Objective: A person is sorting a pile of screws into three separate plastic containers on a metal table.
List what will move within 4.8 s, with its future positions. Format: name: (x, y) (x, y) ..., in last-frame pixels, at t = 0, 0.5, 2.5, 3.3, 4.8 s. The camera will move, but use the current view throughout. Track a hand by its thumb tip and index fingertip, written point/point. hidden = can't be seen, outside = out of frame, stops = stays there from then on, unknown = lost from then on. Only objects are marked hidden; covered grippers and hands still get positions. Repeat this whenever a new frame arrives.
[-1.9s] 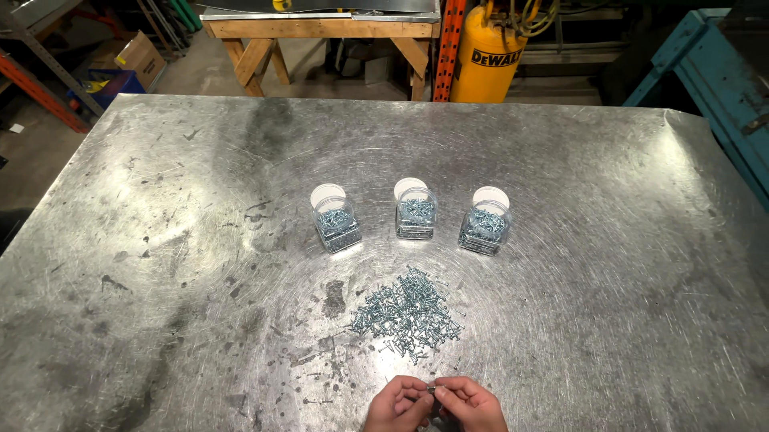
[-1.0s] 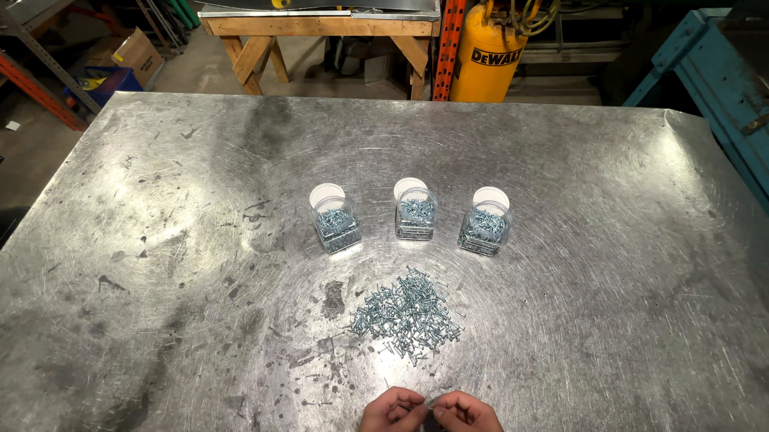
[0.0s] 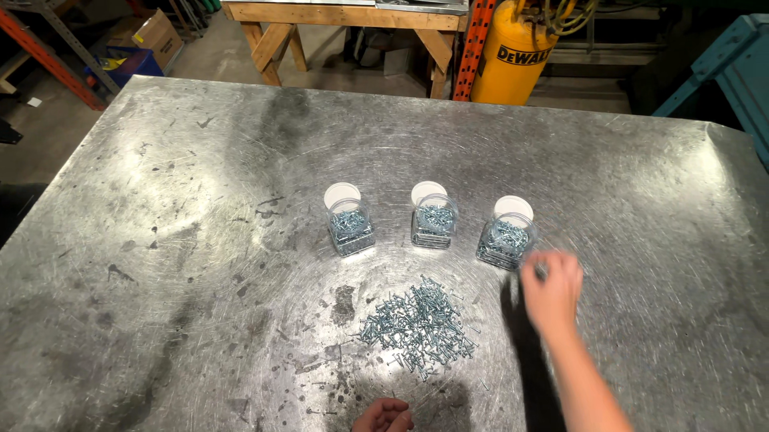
left hand: (408, 414)/(408, 410) (420, 422)/(422, 420) (408, 414)/(407, 410) (408, 420)/(411, 418) (408, 426)/(411, 425)
right hand: (526, 271)/(525, 265) (470, 381)/(482, 386) (514, 242)/(517, 236) (452, 356)/(461, 350) (457, 357)/(461, 355)

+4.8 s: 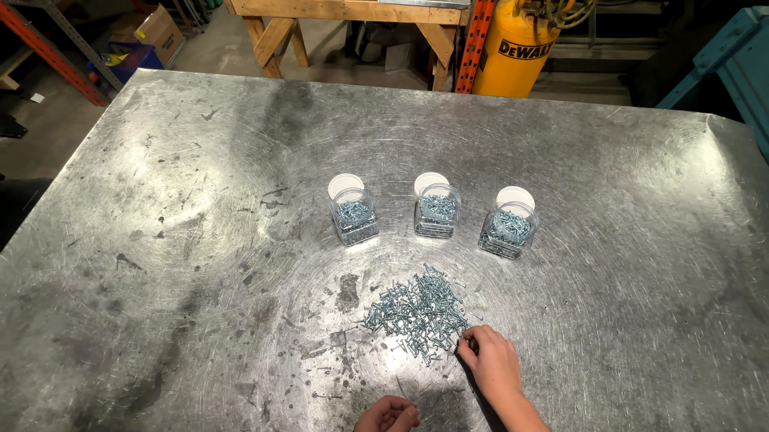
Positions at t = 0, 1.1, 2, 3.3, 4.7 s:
small silver screw: (460, 340) (411, 397) (363, 324) hidden hidden
small silver screw: hidden hidden hidden (476, 344) (425, 374)
left hand: (413, 411)/(416, 410) (407, 403)/(404, 394) (368, 322)/(371, 326) (352, 293)/(357, 308) (420, 373)/(419, 373)
right hand: (460, 345)/(464, 343) (419, 404)/(420, 398) (438, 397)/(434, 393) (477, 346)/(480, 355) (428, 382)/(427, 380)

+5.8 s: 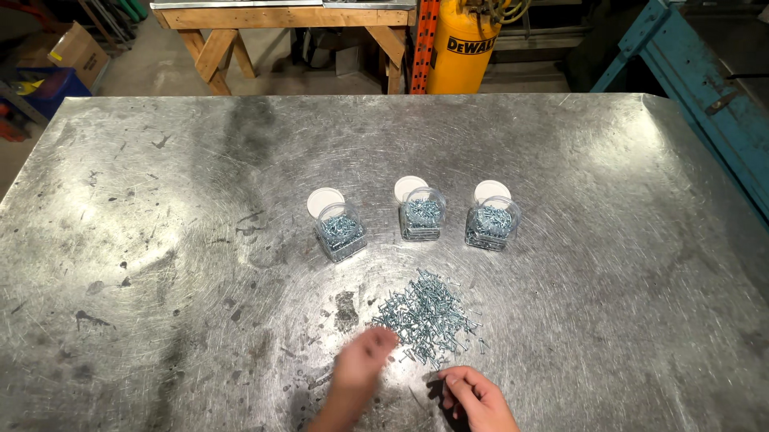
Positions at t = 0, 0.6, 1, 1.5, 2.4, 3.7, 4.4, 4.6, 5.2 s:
small silver screw: (482, 342) (482, 342) (482, 342) (481, 343) (438, 390) hidden hidden hidden hidden
small silver screw: hidden hidden hidden hidden hidden (492, 355) (452, 387) (450, 393) (449, 393)
left hand: (393, 339)/(394, 339) (338, 217)/(340, 223) (342, 267)/(345, 267) (402, 381)/(399, 371) (437, 393)/(437, 386) (334, 226)/(331, 223) (450, 395)/(448, 393) (446, 395)/(442, 403) (445, 396)/(441, 400)
right hand: (451, 378)/(437, 380) (478, 376)/(473, 373) (484, 351)/(492, 349) (483, 346)/(486, 348) (447, 394)/(450, 377) (486, 357)/(495, 359) (458, 398)/(452, 404) (453, 404)/(455, 407) (455, 392)/(451, 398)

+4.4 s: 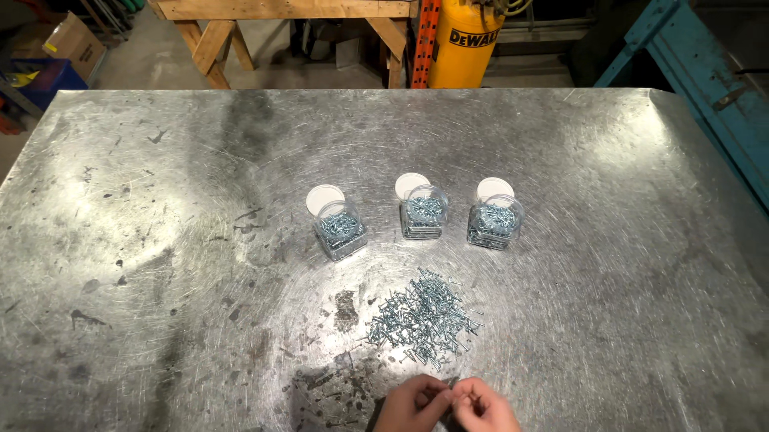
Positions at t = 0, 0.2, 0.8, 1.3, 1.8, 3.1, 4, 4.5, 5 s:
small silver screw: hidden hidden hidden hidden (473, 356) (449, 382) (448, 380) hidden hidden
left hand: (450, 396)/(447, 394) (446, 396)/(441, 404) (444, 397)/(440, 401) (343, 260)/(345, 264) (325, 228)/(327, 235) (441, 381)/(441, 391) (449, 384)/(446, 381) unknown
right hand: (458, 399)/(452, 404) (452, 404)/(454, 408) (455, 393)/(451, 398) (464, 387)/(458, 377) (475, 362)/(476, 364) (449, 390)/(453, 385) (453, 388)/(449, 392) (451, 225)/(454, 230) (464, 265)/(468, 267)

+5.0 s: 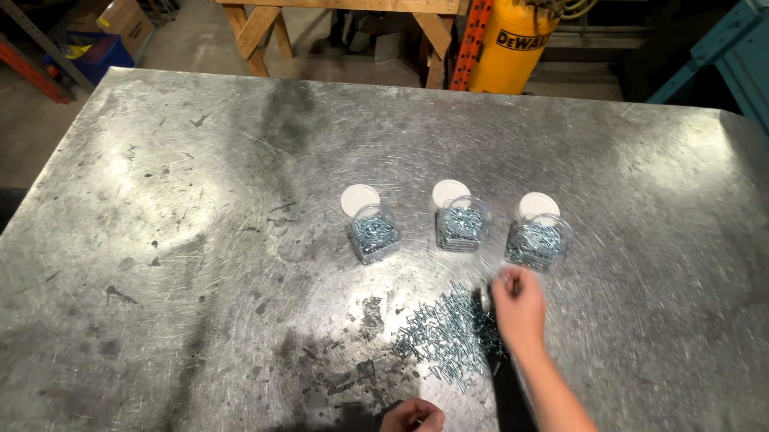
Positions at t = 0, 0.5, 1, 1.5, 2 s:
small silver screw: hidden hidden (481, 373) (460, 413) (455, 411)
left hand: (444, 412)/(441, 418) (449, 426)/(446, 430) (446, 426)/(443, 430) (460, 420)/(459, 416) (450, 411)/(454, 408)
right hand: (498, 281)/(502, 283) (481, 374)/(488, 377) (485, 378)/(485, 381) (464, 428)/(465, 425) (461, 412)/(460, 423)

